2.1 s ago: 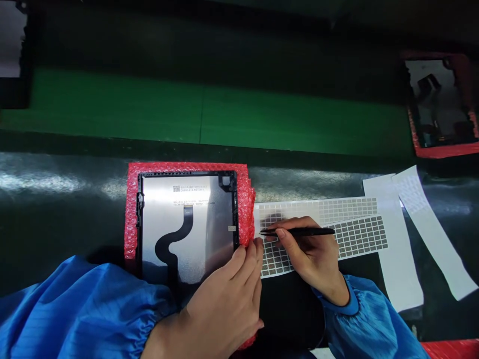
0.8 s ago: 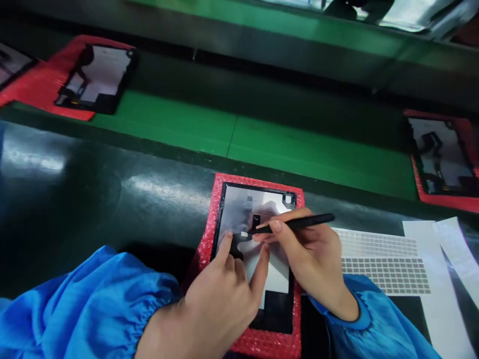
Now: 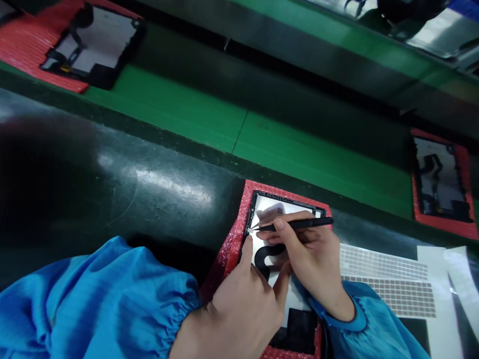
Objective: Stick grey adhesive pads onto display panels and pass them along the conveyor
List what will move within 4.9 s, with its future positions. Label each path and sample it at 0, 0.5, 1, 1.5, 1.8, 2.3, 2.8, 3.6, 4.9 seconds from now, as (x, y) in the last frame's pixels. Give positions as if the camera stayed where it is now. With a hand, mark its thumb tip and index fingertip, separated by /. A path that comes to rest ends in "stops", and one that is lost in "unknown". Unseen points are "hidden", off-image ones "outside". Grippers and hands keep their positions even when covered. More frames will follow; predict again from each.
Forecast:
black tweezers: (293, 224) (298, 224) (416, 293) (435, 335) (430, 334) (417, 330) (384, 318) (419, 331) (391, 310)
display panel on red bubble sleeve: (281, 271) (281, 271) (285, 286) (271, 220) (305, 144) (296, 159) stops
display panel on red bubble sleeve: (440, 179) (440, 179) (440, 179) (440, 179) (440, 179) (440, 179) (440, 179) (389, 164) (282, 297)
small grey adhesive pad: (249, 230) (251, 232) (253, 234) (262, 172) hidden hidden hidden hidden hidden
left hand: (271, 294)/(281, 260) (269, 316)/(277, 265) (250, 235)/(236, 247) (270, 184)/(252, 153) (312, 121)/(280, 100) (351, 286)/(351, 257) (343, 309)/(342, 264) (358, 176)/(336, 172) (237, 312)/(267, 280)
right hand: (273, 216)/(274, 222) (276, 217)/(277, 222) (404, 278)/(394, 280) (444, 334)/(407, 312) (443, 336)/(405, 313) (427, 327)/(394, 310) (379, 311)/(358, 302) (424, 329)/(397, 315) (385, 303)/(370, 293)

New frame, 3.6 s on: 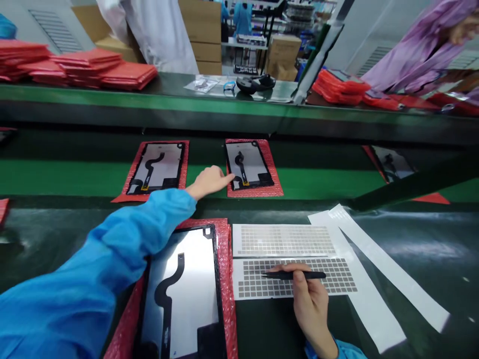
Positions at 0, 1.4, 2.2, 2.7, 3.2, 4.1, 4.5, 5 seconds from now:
black tweezers: (295, 275) (272, 267) (267, 277) (265, 270) (236, 242) (260, 269) (256, 257) (223, 229)
display panel on red bubble sleeve: (249, 166) (167, 289) (169, 271) stops
small grey adhesive pad: hidden hidden hidden hidden hidden hidden (232, 275) (197, 249)
left hand: (237, 179)/(229, 181) (116, 316)/(129, 270) outside/(241, 311) outside/(241, 310) (210, 340)/(219, 301) outside/(238, 310) outside/(240, 313) (207, 302)/(208, 262)
right hand: (295, 271)/(283, 270) (264, 262)/(262, 261) (259, 275)/(255, 272) (262, 267)/(256, 271) (233, 238)/(229, 241) (254, 268)/(250, 270) (254, 252)/(251, 257) (217, 224)/(218, 231)

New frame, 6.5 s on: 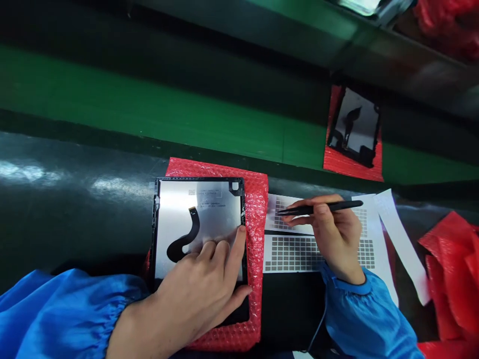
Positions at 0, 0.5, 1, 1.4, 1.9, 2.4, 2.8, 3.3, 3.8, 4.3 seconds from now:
black tweezers: (320, 208) (308, 222) (306, 222) (305, 222) (304, 221) (310, 220) (322, 224) (183, 194) (181, 194) (185, 194)
small grey adhesive pad: hidden hidden hidden hidden hidden (276, 226) (257, 243) (147, 221) (147, 219) (179, 218)
left hand: (237, 275)/(243, 228) (255, 279)/(256, 234) (271, 293)/(271, 231) (271, 293)/(269, 233) (270, 293)/(267, 234) (271, 295)/(268, 234) (242, 348)/(240, 287) (208, 288)/(209, 232) (201, 274)/(209, 233) (194, 272)/(208, 233)
right hand: (316, 204)/(307, 204) (301, 217)/(295, 220) (296, 221)/(291, 219) (295, 219)/(290, 218) (295, 219)/(289, 218) (305, 214)/(297, 220) (324, 215)/(311, 220) (166, 184)/(178, 194) (167, 186)/(177, 194) (170, 186)/(181, 195)

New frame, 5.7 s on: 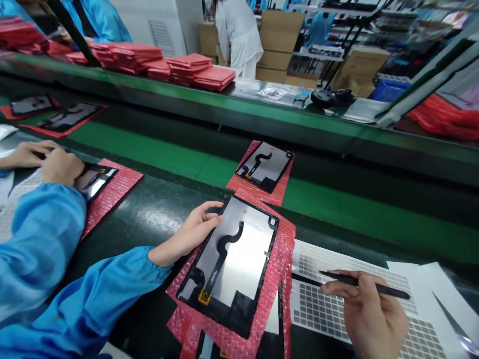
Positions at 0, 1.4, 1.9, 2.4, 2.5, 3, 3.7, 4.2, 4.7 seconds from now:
black tweezers: (365, 284) (388, 298) (367, 292) (345, 307) (339, 319) (332, 320) (331, 314) (331, 282) (316, 272)
display panel on red bubble sleeve: (232, 264) (231, 167) stops
display panel on red bubble sleeve: (264, 167) (245, 164) (242, 209) (236, 291) (238, 289) (246, 273) stops
small grey adhesive pad: hidden hidden hidden hidden hidden hidden (297, 316) (293, 282) (281, 273)
left hand: (226, 219)/(222, 208) (237, 156)/(232, 157) unknown
right hand: (359, 273)/(350, 276) (389, 288)/(369, 286) (367, 282)/(352, 280) (334, 300)/(327, 300) (327, 311)/(321, 311) (319, 316)/(314, 312) (320, 306)/(314, 309) (329, 274)/(322, 277) (314, 265)/(307, 269)

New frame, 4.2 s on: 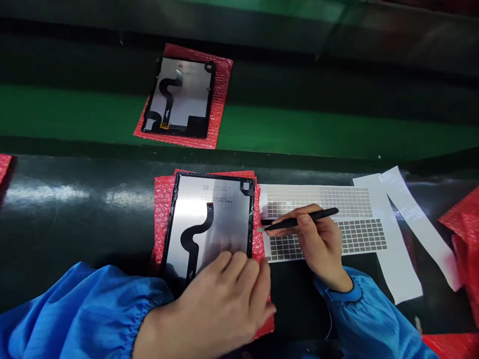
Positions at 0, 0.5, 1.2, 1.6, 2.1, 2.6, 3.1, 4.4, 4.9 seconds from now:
black tweezers: (301, 220) (285, 214) (283, 213) (299, 208) (316, 192) (319, 188) (325, 187) (291, 200) (294, 199)
small grey adhesive pad: (260, 230) (246, 226) (247, 223) (250, 224) hidden hidden hidden hidden hidden
left hand: (271, 301)/(267, 262) (251, 272)/(254, 239) (250, 261)/(250, 230) (253, 258)/(251, 227) (291, 256)/(284, 208) (298, 254)/(287, 203) (305, 252)/(294, 204) (270, 243)/(276, 222) (283, 242)/(283, 222)
right hand: (299, 213)/(292, 216) (281, 208)/(275, 212) (280, 206)/(275, 210) (298, 203)/(292, 204) (307, 190)/(305, 188) (310, 186)/(306, 185) (318, 184)/(314, 185) (280, 193)/(281, 198) (283, 193)/(283, 199)

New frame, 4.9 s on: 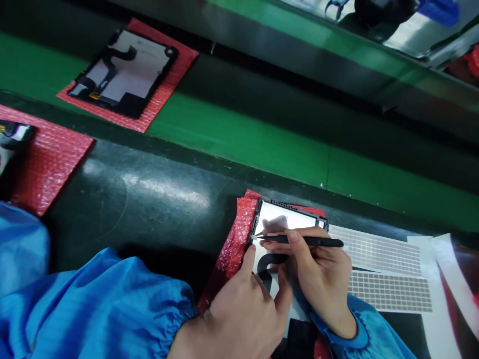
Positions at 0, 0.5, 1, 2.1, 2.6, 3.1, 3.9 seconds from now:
black tweezers: (301, 240) (302, 239) (343, 250) (441, 286) (410, 276) (386, 268) (363, 303)
display panel on red bubble sleeve: (283, 279) (283, 279) (283, 279) (312, 133) (368, 156) stops
display panel on red bubble sleeve: hidden hidden hidden (292, 308) (287, 306) (278, 296) (289, 296)
left hand: (277, 303)/(280, 268) (276, 297)/(281, 266) (280, 296)/(278, 273) (320, 86)/(312, 86) (287, 234)/(283, 219) (257, 220)/(268, 220) (292, 237)/(298, 225)
right hand: (286, 229)/(284, 237) (290, 227)/(284, 235) (339, 239)/(332, 242) (449, 274)/(423, 268) (417, 271)/(391, 260) (390, 262)/(370, 259) (353, 300)/(343, 292)

